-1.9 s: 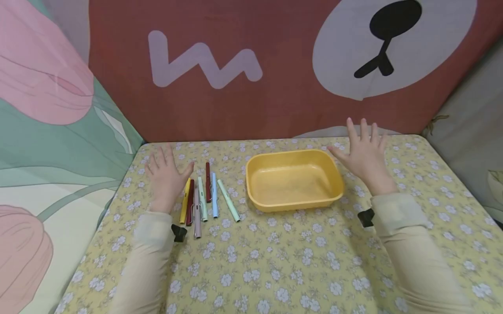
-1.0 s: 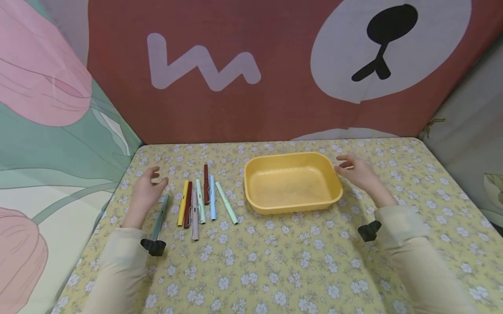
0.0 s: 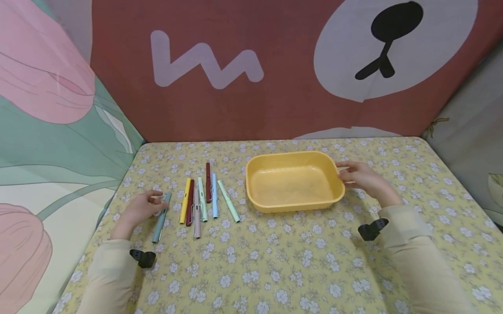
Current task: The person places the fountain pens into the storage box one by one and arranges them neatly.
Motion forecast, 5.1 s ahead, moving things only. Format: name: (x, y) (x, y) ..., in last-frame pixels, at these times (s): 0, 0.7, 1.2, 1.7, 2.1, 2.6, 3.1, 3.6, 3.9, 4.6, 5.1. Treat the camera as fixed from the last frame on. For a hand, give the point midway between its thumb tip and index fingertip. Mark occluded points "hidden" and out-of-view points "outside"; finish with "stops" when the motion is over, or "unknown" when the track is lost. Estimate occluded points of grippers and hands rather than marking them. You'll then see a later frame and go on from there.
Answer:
yellow plastic storage box: (295, 181) (286, 181) (283, 182) (279, 184) stops
gray-teal fountain pen: (162, 217) (162, 217) (168, 208) (194, 190) (218, 182) (241, 178) (260, 180) (276, 176) (283, 176) (294, 179) (300, 181)
left hand: (167, 200) (169, 203) (174, 191) (198, 172) (221, 165) (243, 163) (262, 164) (277, 162) (283, 162) (294, 169) (300, 172)
right hand: (338, 170) (329, 171) (326, 172) (322, 174) stops

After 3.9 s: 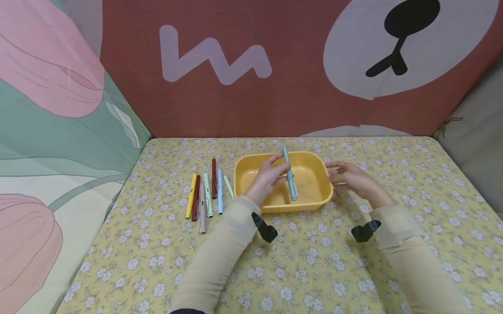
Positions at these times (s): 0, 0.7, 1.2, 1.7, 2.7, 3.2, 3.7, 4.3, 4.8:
gray-teal fountain pen: (289, 174) (300, 178) (307, 179) (307, 180) (310, 182) (309, 182) (307, 183) stops
left hand: (290, 160) (301, 167) (306, 170) (310, 171) (314, 183) (313, 185) (311, 186) (307, 187) (304, 185)

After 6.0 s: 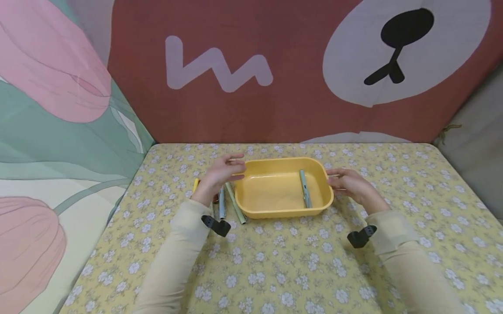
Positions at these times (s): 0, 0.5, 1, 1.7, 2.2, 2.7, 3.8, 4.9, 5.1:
yellow fountain pen: (195, 186) (195, 186) (195, 186) (195, 186) (195, 186) (195, 186) (192, 200) (196, 188) (199, 184)
left hand: (247, 161) (222, 164) (204, 172) (190, 188) (192, 192) (195, 195) (194, 195) (197, 180) (199, 176)

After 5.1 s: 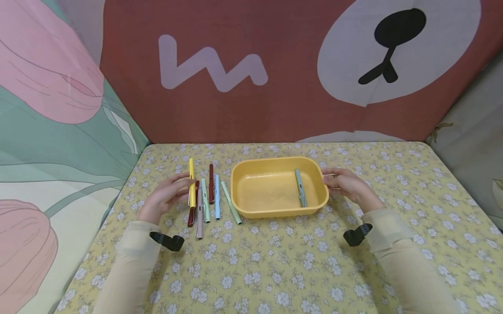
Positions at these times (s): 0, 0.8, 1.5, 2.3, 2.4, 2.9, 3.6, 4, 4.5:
yellow fountain pen: (192, 182) (219, 171) (241, 171) (263, 174) (265, 174) (277, 179) (286, 184) (292, 185) (295, 187)
left hand: (194, 176) (219, 168) (241, 167) (266, 170) (268, 171) (280, 176) (290, 182) (294, 187) (298, 191)

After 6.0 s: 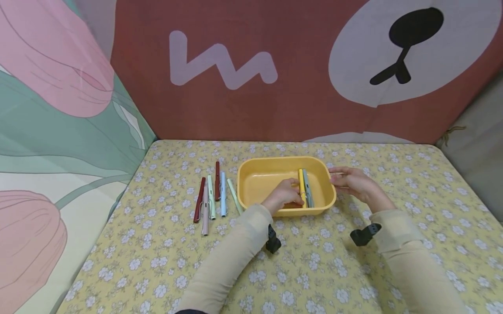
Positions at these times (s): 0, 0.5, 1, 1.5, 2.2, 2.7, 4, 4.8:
left hand: (306, 193) (305, 188) (301, 177) (288, 171) (248, 168) (218, 175) (200, 192) (203, 195)

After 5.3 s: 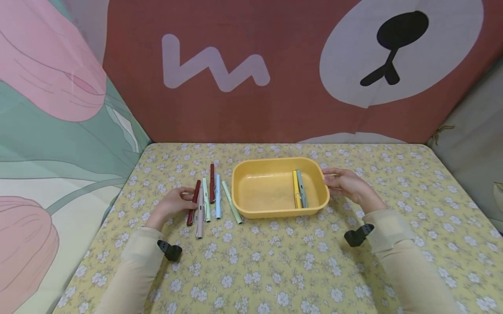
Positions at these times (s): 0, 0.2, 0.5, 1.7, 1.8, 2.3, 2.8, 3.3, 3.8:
dark red fountain pen: (193, 202) (195, 202) (193, 200) (204, 181) (207, 180) (217, 175) (232, 172) (255, 174) (268, 180)
left hand: (198, 199) (197, 198) (195, 196) (204, 177) (207, 177) (220, 172) (238, 169) (260, 170) (275, 176)

